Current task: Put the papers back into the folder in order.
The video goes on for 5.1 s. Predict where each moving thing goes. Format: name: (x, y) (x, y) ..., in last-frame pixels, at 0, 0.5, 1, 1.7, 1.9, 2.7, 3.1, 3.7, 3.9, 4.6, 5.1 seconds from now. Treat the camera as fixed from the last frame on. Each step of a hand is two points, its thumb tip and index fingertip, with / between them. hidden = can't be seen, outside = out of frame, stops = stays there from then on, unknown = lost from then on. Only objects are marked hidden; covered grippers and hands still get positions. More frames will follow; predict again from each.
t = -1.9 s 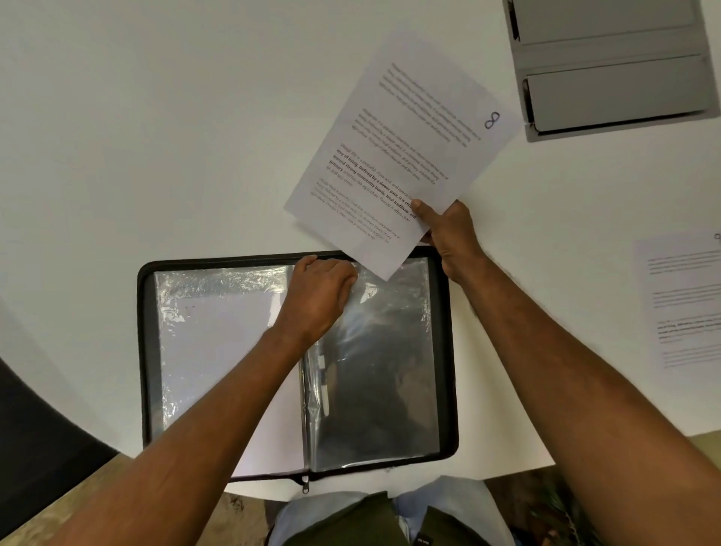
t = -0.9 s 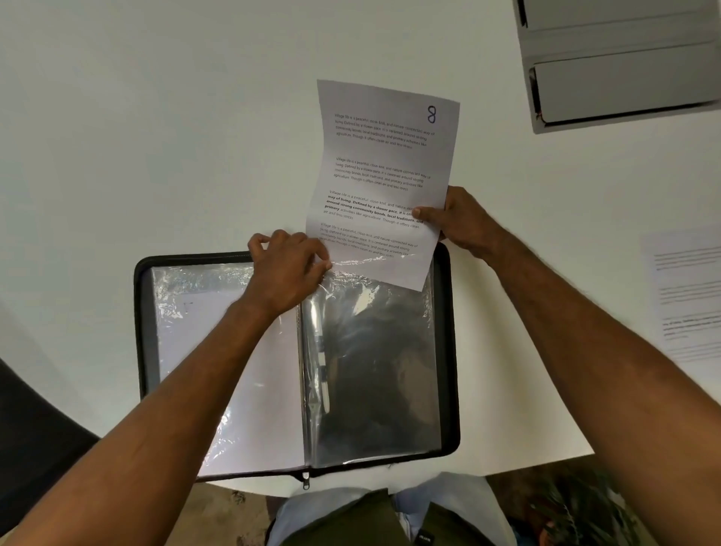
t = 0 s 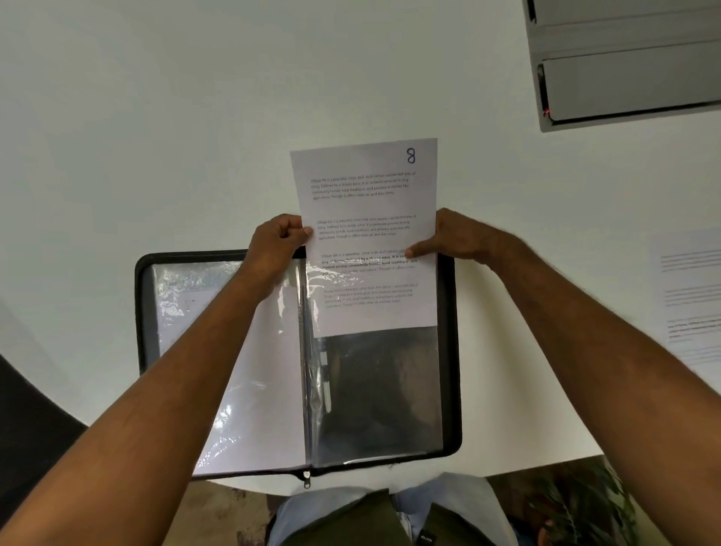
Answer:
printed sheet numbered 8: (368, 239) (369, 266) (373, 294) (375, 329) (374, 344) (373, 368) (373, 363) (371, 357) (349, 365) (251, 367) (245, 357)
black zip folder with clear sleeves: (303, 362) (303, 362) (303, 362) (303, 362) (303, 362) (303, 362) (303, 362) (305, 359) (301, 365) (313, 342) (316, 327)
left hand: (307, 231)/(310, 232) (312, 236)/(306, 246) (315, 245)/(306, 254) (317, 248)/(323, 246) (322, 252)/(326, 251) (327, 269)/(325, 255) (322, 339)/(311, 289) (319, 395)/(316, 379) (297, 386)/(306, 384) (171, 395)/(206, 385) (213, 437)/(160, 404)
right hand: (406, 257)/(400, 232) (402, 236)/(399, 227) (400, 218)/(397, 214) (391, 246)/(377, 242) (389, 254)/(377, 258) (388, 280)/(387, 276) (410, 311)/(435, 268) (392, 389)/(387, 380) (339, 410)/(332, 395) (227, 455)/(227, 427) (289, 437)/(280, 403)

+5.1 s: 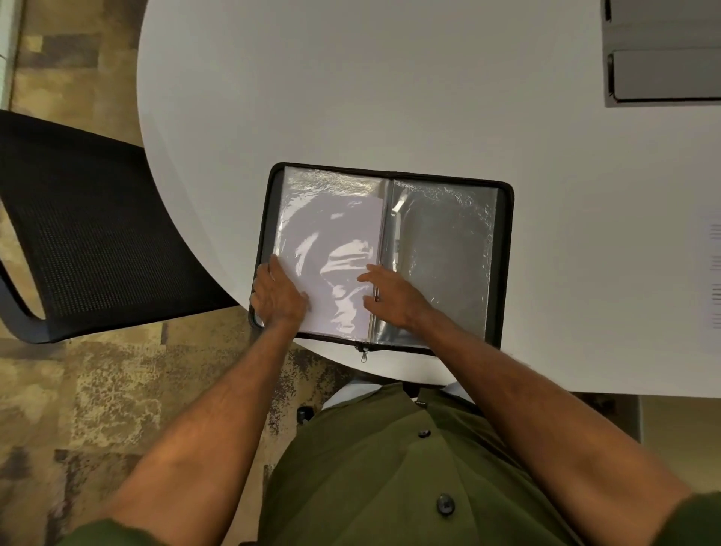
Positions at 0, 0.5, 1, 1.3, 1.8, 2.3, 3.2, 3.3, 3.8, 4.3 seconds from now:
printed sheet numbered 9: (713, 276) (713, 276) (713, 276) (713, 276) (713, 276) outside outside outside outside (642, 284)
left hand: (305, 298)/(274, 263) (416, 277)/(413, 249) (553, 286)/(548, 254) (645, 292)/(641, 260) outside/(717, 223) outside/(717, 218) outside outside outside/(715, 252) (619, 269)/(628, 259)
right hand: (366, 299)/(361, 278) (499, 306)/(501, 281) (637, 319)/(648, 299) outside outside outside outside outside outside (720, 286)/(703, 290)

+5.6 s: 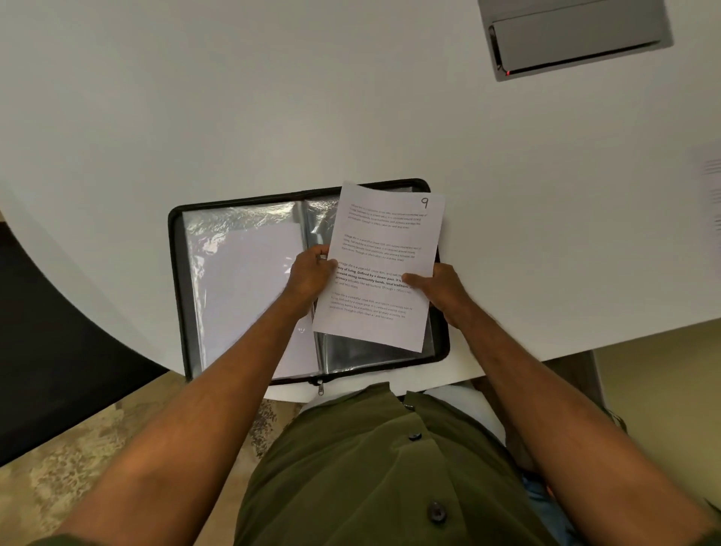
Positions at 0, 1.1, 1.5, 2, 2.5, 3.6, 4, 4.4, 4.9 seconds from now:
printed sheet numbered 9: (380, 267) (429, 149) (423, 117) (399, 96) (380, 106) (371, 127) (371, 128) (371, 126) (354, 163)
left hand: (331, 260)/(337, 255) (331, 226)/(336, 222) (345, 207)/(347, 185) (341, 201)/(345, 209) (340, 194)/(343, 201) (314, 187)/(318, 190) (310, 175)/(314, 176) (317, 182)/(310, 196) (315, 174)/(307, 187)
right hand: (402, 276)/(406, 264) (436, 177)/(437, 179) (424, 153)/(421, 157) (398, 140)/(406, 138) (387, 153)/(393, 143) (396, 166)/(393, 156) (399, 162)/(397, 151) (402, 157)/(401, 146) (389, 183)/(382, 173)

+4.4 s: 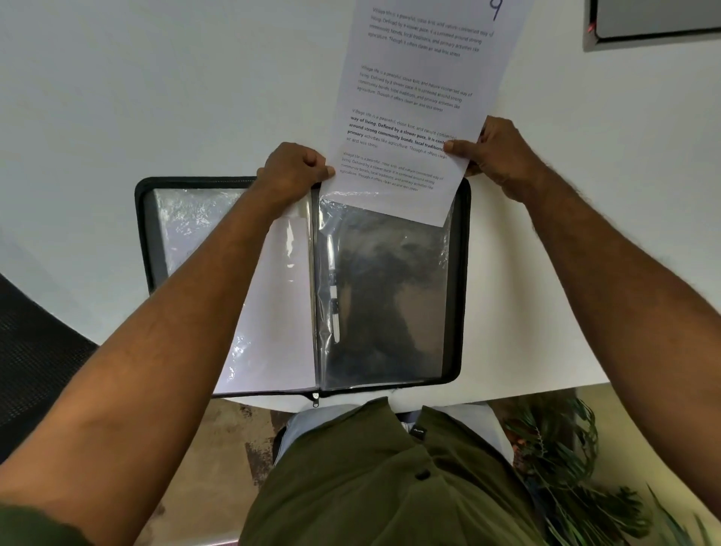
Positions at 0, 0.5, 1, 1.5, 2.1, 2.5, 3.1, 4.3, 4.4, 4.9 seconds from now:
printed sheet numbered 9: (415, 101) (385, 150) (383, 189) (384, 217) (384, 245) (384, 260) (383, 300) (383, 287) (380, 284) (307, 277)
black zip folder with clear sleeves: (314, 288) (314, 288) (314, 288) (314, 288) (314, 288) (314, 288) (314, 288) (314, 291) (314, 294) (318, 311)
left hand: (334, 171)/(321, 184) (332, 161)/(319, 173) (334, 165)/(323, 173) (331, 173)/(321, 178) (327, 172)/(333, 154) (332, 173)/(340, 167) (343, 200)/(339, 190) (339, 336)/(330, 308) (332, 329)/(324, 308) (268, 328)/(291, 324)
right hand: (447, 150)/(447, 132) (425, 183)/(417, 164) (421, 166)/(419, 156) (419, 147)/(418, 138) (413, 161)/(402, 146) (415, 176)/(397, 169) (395, 211)/(395, 213) (420, 312)/(415, 309) (412, 318)/(404, 313) (300, 340)/(294, 323)

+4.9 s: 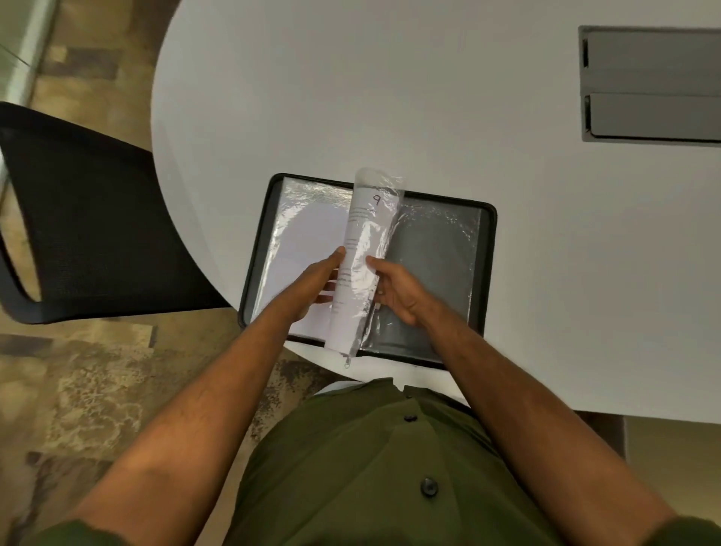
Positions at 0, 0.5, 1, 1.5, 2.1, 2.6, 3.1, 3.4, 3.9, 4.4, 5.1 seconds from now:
printed sheet numbered 9: (363, 265) (325, 273) (317, 269) (306, 268) stops
printed sheet numbered 10: outside outside outside outside outside outside outside outside outside outside (717, 331)
left hand: (342, 248)/(352, 266) (294, 259)/(298, 274) (290, 310)/(263, 272) (405, 304)/(405, 278) (619, 328)/(617, 292) outside outside outside outside outside outside/(707, 302)
right hand: (361, 262)/(355, 265) (320, 291)/(314, 291) (387, 312)/(378, 294) (499, 326)/(501, 304) (709, 360)/outside outside outside outside outside outside outside

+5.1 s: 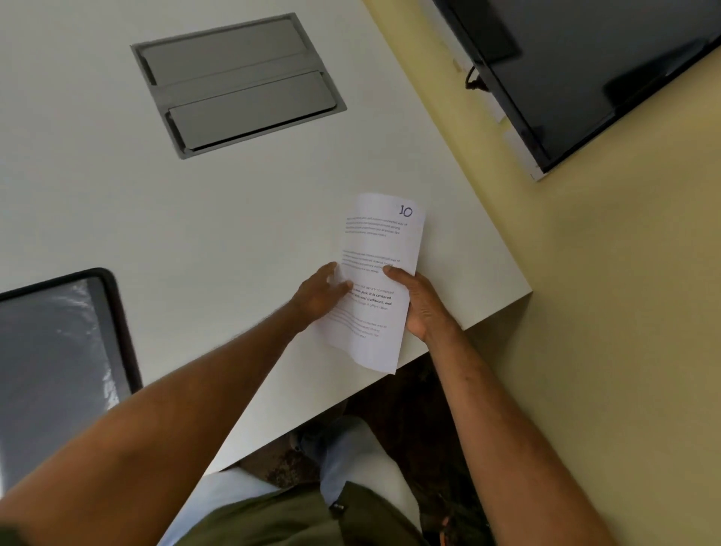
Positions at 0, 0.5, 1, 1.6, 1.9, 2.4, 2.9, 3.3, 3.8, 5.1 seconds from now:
printed sheet numbered 10: (374, 281) (209, 306) outside outside (55, 304) (100, 266) (93, 219) (83, 206) (80, 185) (45, 226)
left hand: (354, 281)/(339, 266) (124, 317)/(156, 320) outside outside outside outside outside outside outside outside
right hand: (381, 274)/(378, 265) (186, 295)/(184, 287) outside (5, 350)/(25, 336) (60, 325)/(73, 314) (88, 296)/(101, 287) (70, 257)/(85, 255) (65, 244)/(78, 243) (56, 232)/(82, 234) (52, 258)/(67, 246)

